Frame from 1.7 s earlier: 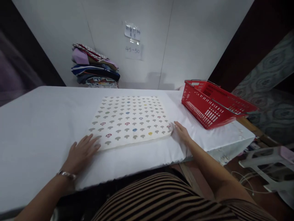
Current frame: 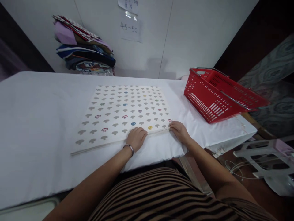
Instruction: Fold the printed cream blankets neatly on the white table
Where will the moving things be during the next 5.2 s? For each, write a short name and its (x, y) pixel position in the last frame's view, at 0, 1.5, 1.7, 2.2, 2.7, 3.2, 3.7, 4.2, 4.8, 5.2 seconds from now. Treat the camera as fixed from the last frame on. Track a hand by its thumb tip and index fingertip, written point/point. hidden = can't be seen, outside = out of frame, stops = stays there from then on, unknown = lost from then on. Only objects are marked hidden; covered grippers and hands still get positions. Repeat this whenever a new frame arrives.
right hand: (171, 128)/(168, 128) (168, 129)/(164, 128) (167, 129)/(164, 128) (167, 132)/(164, 129) (164, 132)/(161, 129) (162, 131)/(159, 130) (162, 131)/(160, 128) (159, 132)/(158, 130) (158, 132)/(157, 130) (175, 125)/(173, 123)

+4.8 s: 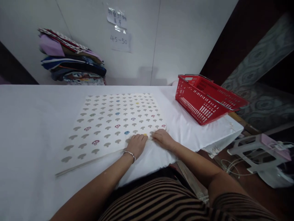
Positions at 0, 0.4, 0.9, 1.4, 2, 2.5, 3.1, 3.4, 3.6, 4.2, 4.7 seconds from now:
cream mushroom-print blanket: (118, 122) (117, 121) (117, 122) (117, 122) (117, 122) (117, 122) (118, 122) (118, 122) (119, 122) (125, 119) (125, 120)
left hand: (144, 141)/(146, 140) (144, 140)/(146, 140) (144, 141)/(146, 141) (144, 142)/(146, 141) (144, 142)/(146, 141) (145, 142)/(146, 141) (145, 143)/(147, 142) (145, 143)/(147, 142) (145, 143)/(145, 143) (143, 146)/(145, 144) (111, 156)/(114, 153)
right hand: (153, 139)/(151, 138) (170, 130)/(167, 129) (166, 126)/(169, 132) (166, 128)/(169, 131) (164, 130)/(168, 132) (164, 130)/(167, 131) (165, 128)/(168, 127) (167, 130)/(169, 128) (168, 131)/(169, 129) (160, 138)/(159, 137) (153, 146)/(151, 144)

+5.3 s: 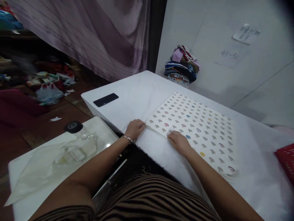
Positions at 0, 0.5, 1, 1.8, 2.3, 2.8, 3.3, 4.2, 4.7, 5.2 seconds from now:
cream mushroom-print blanket: (197, 123) (195, 122) (194, 122) (194, 122) (193, 122) (192, 122) (192, 121) (193, 122) stops
right hand: (170, 138)/(167, 138) (153, 127)/(152, 129) (153, 127)/(151, 128) (148, 128)/(149, 126) (149, 124)/(149, 126) (148, 125)/(148, 127) (146, 126)/(147, 126) (146, 126)/(147, 126) (162, 135)/(160, 133) (163, 132)/(161, 133)

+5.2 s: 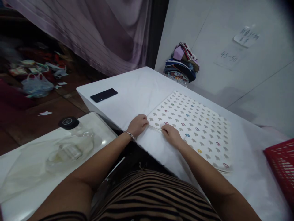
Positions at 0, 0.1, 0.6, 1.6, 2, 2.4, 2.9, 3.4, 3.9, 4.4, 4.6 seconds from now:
left hand: (147, 124)/(148, 126) (147, 124)/(148, 126) (148, 124)/(150, 125) (146, 122)/(149, 124) (145, 124)/(147, 125) (144, 124)/(147, 124) (146, 124)/(148, 124) (146, 124)/(148, 124) (172, 139)/(173, 140) (175, 139)/(174, 140) (175, 141)/(177, 140)
right hand: (164, 130)/(161, 131) (164, 130)/(161, 131) (161, 131)/(158, 131) (159, 129)/(158, 130) (157, 131)/(156, 129) (157, 130)/(155, 128) (159, 131)/(156, 129) (190, 152)/(186, 147) (190, 151)/(187, 147) (191, 151)/(187, 147) (194, 153)/(191, 148)

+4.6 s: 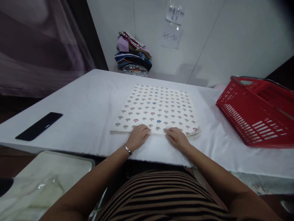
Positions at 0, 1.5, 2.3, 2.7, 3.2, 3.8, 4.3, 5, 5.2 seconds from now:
left hand: (149, 134)/(151, 132) (161, 132)/(161, 133) (159, 132)/(160, 132) (155, 132)/(159, 134) (158, 133)/(159, 135) (157, 133)/(159, 134) (159, 135)/(161, 133) (161, 134)/(161, 134) (170, 134)/(170, 133)
right hand: (168, 135)/(165, 132) (182, 136)/(179, 135) (182, 134)/(179, 135) (182, 137)/(179, 137) (180, 136)/(178, 137) (180, 135)/(179, 137) (181, 137)/(177, 135) (202, 133)/(199, 129) (203, 131)/(202, 131)

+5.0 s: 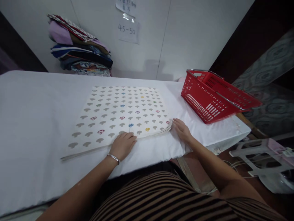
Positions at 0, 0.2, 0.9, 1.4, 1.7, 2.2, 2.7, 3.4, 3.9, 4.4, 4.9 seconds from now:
left hand: (135, 140)/(136, 140) (145, 137)/(145, 136) (170, 124)/(168, 127) (167, 124)/(167, 126) (167, 124)/(167, 127) (167, 124)/(167, 127) (157, 117)/(157, 117) (146, 118)/(144, 113) (146, 118)/(144, 113) (133, 109)/(130, 106) (97, 104)/(92, 105)
right hand: (174, 126)/(171, 123) (175, 123)/(174, 124) (172, 124)/(172, 126) (172, 123)/(172, 123) (171, 120)/(172, 123) (171, 120)/(173, 121) (170, 119)/(170, 120) (169, 117)/(168, 118) (169, 114)/(168, 115) (166, 112)/(165, 112) (167, 110)/(165, 110)

